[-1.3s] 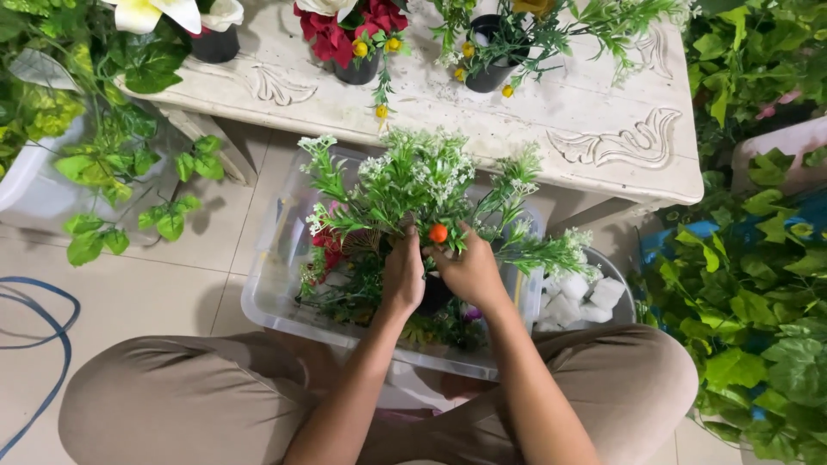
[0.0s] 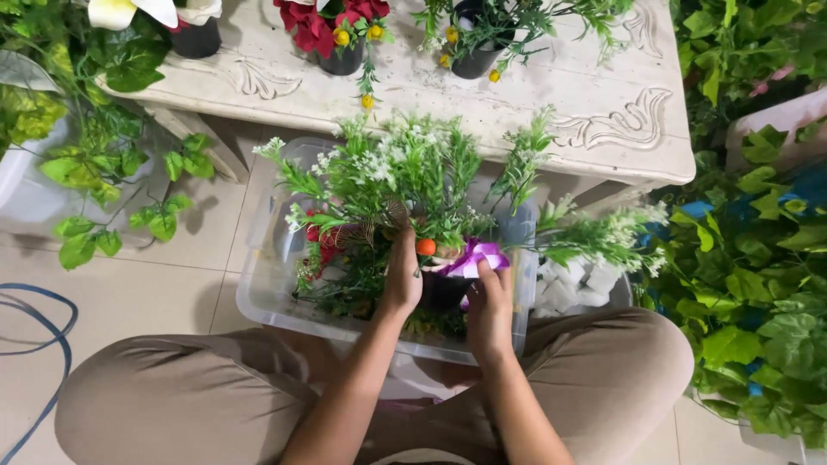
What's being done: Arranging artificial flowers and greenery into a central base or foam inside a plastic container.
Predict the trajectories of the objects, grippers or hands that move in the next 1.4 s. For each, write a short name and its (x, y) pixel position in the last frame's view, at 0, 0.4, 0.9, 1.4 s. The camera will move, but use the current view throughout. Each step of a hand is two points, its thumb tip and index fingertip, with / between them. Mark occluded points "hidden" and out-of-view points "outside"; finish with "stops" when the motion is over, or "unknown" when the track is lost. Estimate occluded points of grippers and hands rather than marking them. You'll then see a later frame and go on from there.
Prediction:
black pot of artificial greenery and flowers: (439, 247) (475, 267) (499, 267) (558, 260)
left hand: (414, 225)/(431, 222) (449, 245)/(471, 242) (474, 256)/(484, 277) (540, 249)/(537, 231)
right hand: (483, 265)/(487, 256) (509, 280)/(514, 250) (546, 296)/(532, 277) (598, 291)/(587, 262)

